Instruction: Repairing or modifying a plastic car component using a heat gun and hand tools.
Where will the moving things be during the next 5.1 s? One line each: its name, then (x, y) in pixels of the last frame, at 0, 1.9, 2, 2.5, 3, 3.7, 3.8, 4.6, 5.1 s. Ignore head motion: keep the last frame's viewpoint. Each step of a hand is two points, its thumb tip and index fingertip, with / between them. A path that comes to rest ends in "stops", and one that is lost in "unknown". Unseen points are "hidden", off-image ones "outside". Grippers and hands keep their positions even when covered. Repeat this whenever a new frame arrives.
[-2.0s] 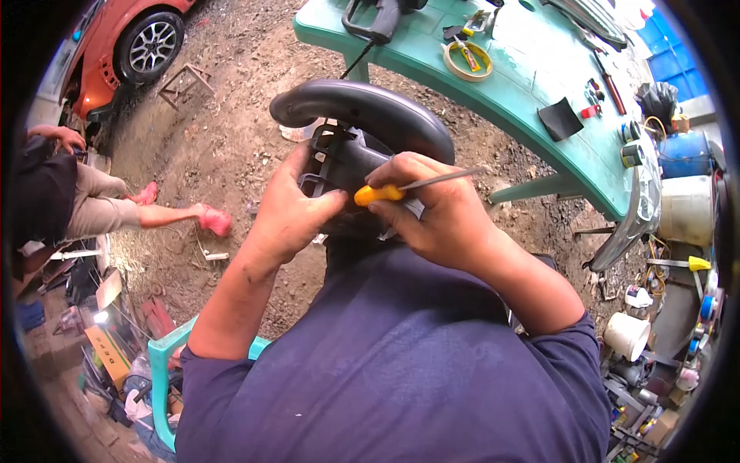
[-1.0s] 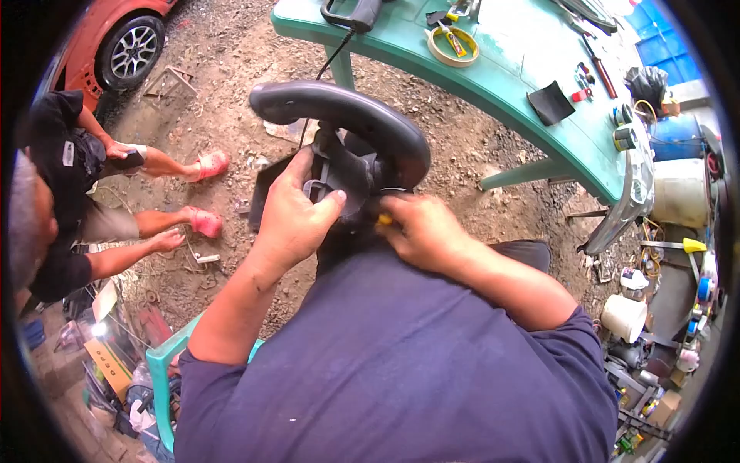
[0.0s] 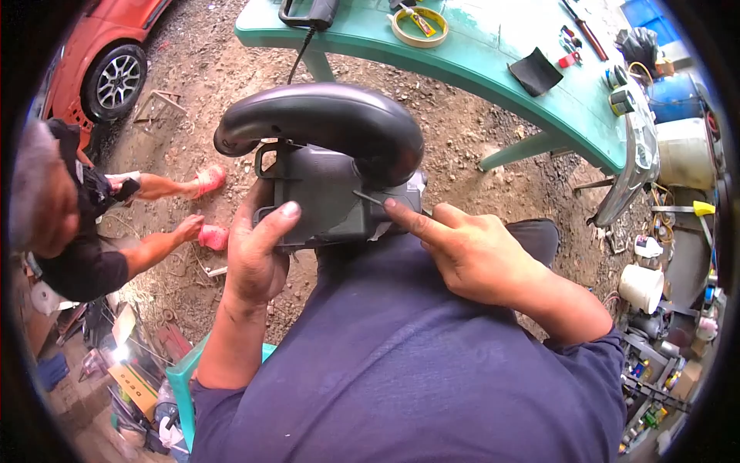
black plastic car part with curved duct: (330, 162) (297, 171) (296, 170) (299, 174) (302, 172) (307, 173) (309, 172) stops
orange-handled screwdriver: (419, 214) (334, 197) (332, 197) (337, 198) (343, 196) (331, 231) (331, 229) (334, 235) (342, 233)
left hand: (294, 205)/(296, 162) (288, 202)/(235, 158) (279, 197)/(238, 156) (264, 202)/(262, 158) (285, 229)/(256, 155) (289, 234)/(256, 147) (292, 233)/(258, 145) (303, 239)/(267, 156) (305, 235)/(268, 153)
right hand: (439, 246)/(393, 201) (416, 240)/(361, 196) (417, 239)/(364, 197) (421, 224)/(379, 201) (438, 220)/(379, 201) (420, 254)/(363, 226) (418, 257)/(363, 225) (419, 262)/(380, 232) (443, 256)/(380, 227)

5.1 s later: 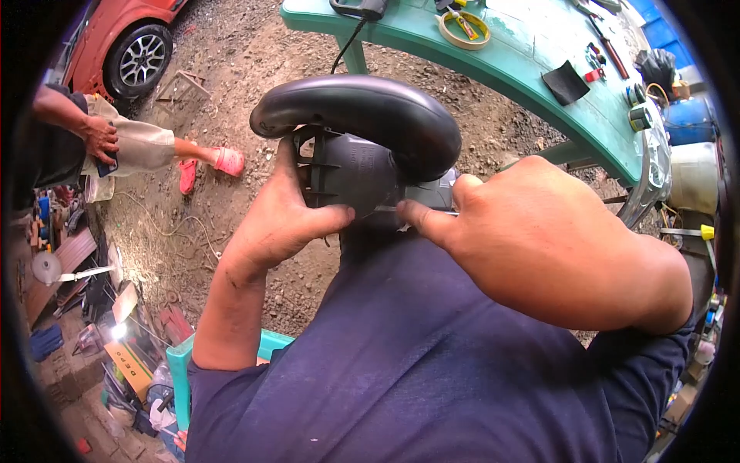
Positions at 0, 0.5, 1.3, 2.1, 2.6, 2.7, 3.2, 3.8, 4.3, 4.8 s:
orange-handled screwdriver: (391, 208) (393, 207) (383, 213) (406, 195) (402, 191) (401, 192) (399, 191) (387, 194) (392, 196) (407, 192)
left hand: (349, 210)/(312, 129) (339, 199)/(313, 128) (339, 199)/(311, 133) (344, 203)/(320, 130) (340, 198)/(305, 127) (343, 200)/(314, 129) (342, 200)/(311, 133) (341, 205)/(304, 138) (346, 207)/(307, 138) (348, 210)/(304, 138)
right hand: (488, 236)/(427, 206) (485, 237)/(427, 206) (464, 245)/(414, 208) (486, 223)/(438, 193) (489, 211)/(445, 188) (485, 210)/(444, 188) (496, 208)/(457, 201) (469, 210)/(453, 216) (476, 209)/(464, 214) (524, 206)/(477, 199)

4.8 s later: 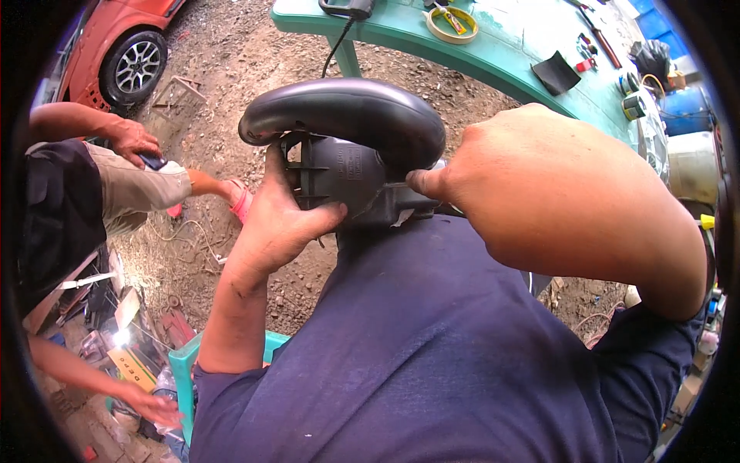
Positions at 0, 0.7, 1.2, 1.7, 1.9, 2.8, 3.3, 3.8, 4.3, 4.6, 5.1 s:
black plastic car part with curved duct: (349, 150) (351, 152) (353, 148) (350, 150) (349, 149) (351, 146) (355, 150) (354, 150) (350, 137) stops
orange-handled screwdriver: (399, 184) (399, 180) (399, 175) (393, 176) (389, 176) (394, 178) (385, 208) (385, 211) (375, 190) (376, 184) (376, 182)
left hand: (342, 204)/(298, 135) (343, 207)/(297, 133) (344, 202)/(301, 132) (342, 204)/(302, 135) (341, 203)/(302, 134) (341, 202)/(305, 132) (347, 206)/(306, 132) (348, 206)/(307, 134) (350, 216)/(328, 164) (350, 211)/(334, 179) (353, 209)/(330, 182)
right hand: (516, 196)/(469, 190) (491, 197)/(457, 194) (478, 193)/(454, 191) (481, 197)/(468, 196) (472, 198)/(464, 198) (473, 186)/(452, 180) (467, 223)/(441, 222) (490, 227)/(452, 223) (472, 204)/(423, 199) (483, 196)/(431, 191) (488, 198)/(421, 182)

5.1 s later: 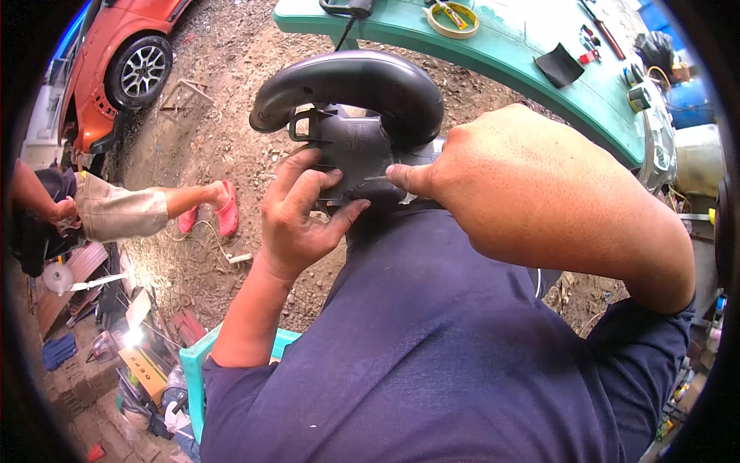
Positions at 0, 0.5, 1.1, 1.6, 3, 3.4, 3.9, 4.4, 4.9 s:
orange-handled screwdriver: (379, 177) (407, 165) (401, 181) (422, 163) hidden (518, 32) stops
small yellow glue tube: (453, 15) (453, 15) (453, 15) (453, 15) (453, 15) (449, 10) outside (484, 129) (410, 158)
left hand: (359, 204)/(336, 179) (345, 205)/(324, 182) (344, 205)/(322, 164) (343, 202)/(312, 132) (353, 199)/(320, 130) (353, 203)/(318, 135) (356, 201)/(325, 133) (370, 207)/(347, 134) (370, 205)/(349, 134)
right hand: (491, 189)/(424, 175) (477, 204)/(431, 164) (459, 224)/(423, 182) (476, 208)/(445, 165) (489, 33)/(497, 18) (444, 19)/(459, 15) outside (492, 142)/(482, 123) (428, 170)/(418, 155)

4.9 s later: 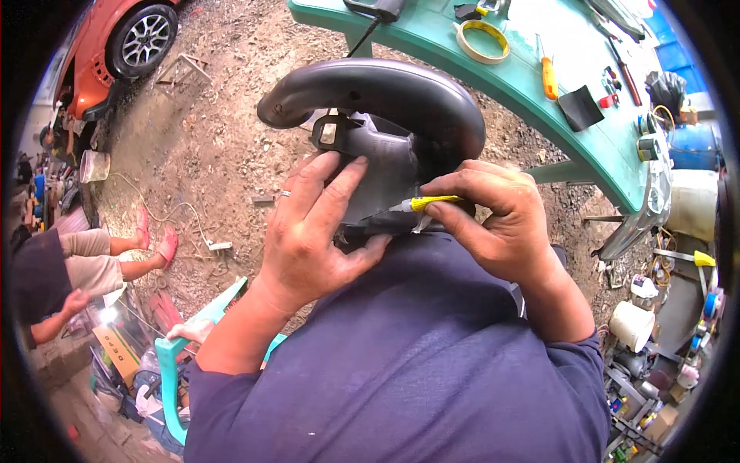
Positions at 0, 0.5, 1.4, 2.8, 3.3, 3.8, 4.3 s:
small yellow glue tube: (425, 203) (419, 205) (415, 205) (449, 196) (442, 184) stops
right hand: (439, 211)/(432, 195) (431, 212)/(428, 198) (434, 208)/(426, 193) (458, 202)/(456, 187) (452, 194)/(448, 179) stops

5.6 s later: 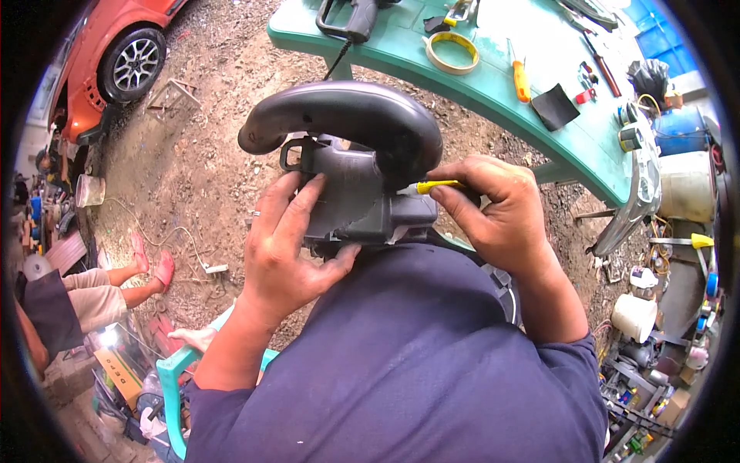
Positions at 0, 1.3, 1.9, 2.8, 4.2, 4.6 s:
black plastic car part with curved duct: (349, 162) (335, 156) (331, 159) (338, 159) (347, 162) (359, 159)
small yellow glue tube: (431, 185) (394, 182) (391, 183) (418, 174) (468, 148) (514, 116)
left hand: (342, 244)/(321, 175) (330, 237)/(299, 167) (327, 242)/(298, 171) (331, 237)/(301, 168) (351, 247)/(319, 175) (359, 246)/(331, 188)
right hand: (436, 193)/(435, 180) (401, 189)/(397, 174) (397, 189)/(396, 180) (425, 182)/(421, 165) (493, 139)/(458, 134) (528, 133)/(513, 114)

